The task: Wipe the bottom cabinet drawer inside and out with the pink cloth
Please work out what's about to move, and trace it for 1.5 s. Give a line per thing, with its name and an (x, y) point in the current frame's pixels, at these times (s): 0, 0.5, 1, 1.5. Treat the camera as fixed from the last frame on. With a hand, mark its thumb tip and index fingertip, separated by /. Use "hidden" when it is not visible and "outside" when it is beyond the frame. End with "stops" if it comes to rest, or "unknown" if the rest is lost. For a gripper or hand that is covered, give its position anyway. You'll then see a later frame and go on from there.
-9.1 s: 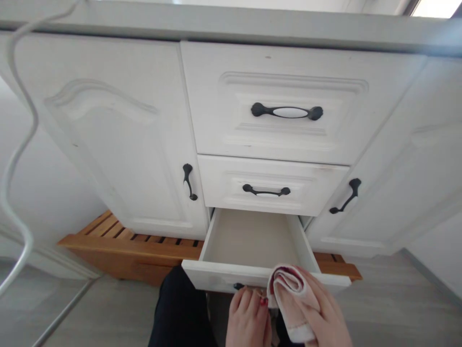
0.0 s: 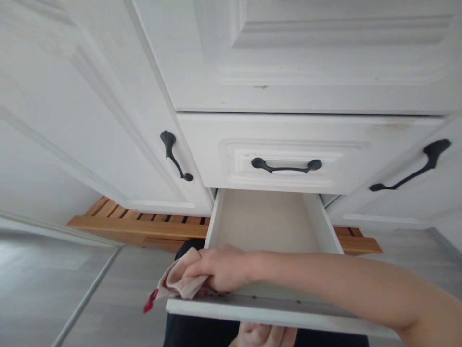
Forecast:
pink cloth with red pattern: (180, 278) (284, 289) (262, 277) (176, 300)
right hand: (206, 289)/(185, 290) (301, 299)/(295, 305) (279, 303)/(269, 298) (181, 316)/(167, 310)

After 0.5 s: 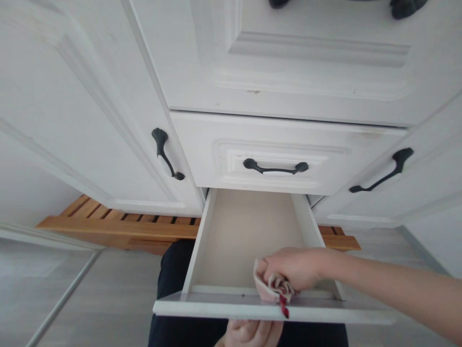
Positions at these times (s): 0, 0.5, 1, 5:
pink cloth with red pattern: (273, 285) (252, 274) (166, 300) (203, 212)
white drawer with black handle: (261, 303) (266, 304) (262, 303) (256, 209)
left hand: (274, 315)/(281, 316) (269, 324)/(280, 317) (268, 327)/(278, 320) unknown
right hand: (288, 294)/(283, 300) (267, 298)/(258, 294) (171, 315)/(156, 310) (212, 215)/(192, 214)

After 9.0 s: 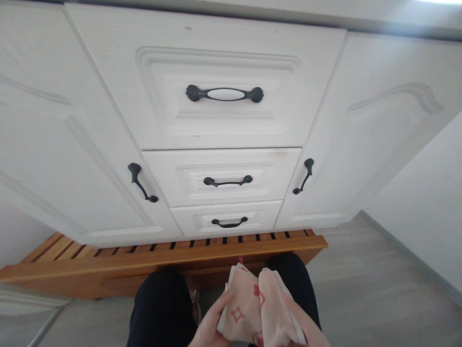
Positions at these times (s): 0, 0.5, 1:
pink cloth with red pattern: (258, 308) (250, 300) (253, 276)
left hand: (234, 289)/(253, 296) (247, 307)/(247, 288) (229, 308)/(225, 295)

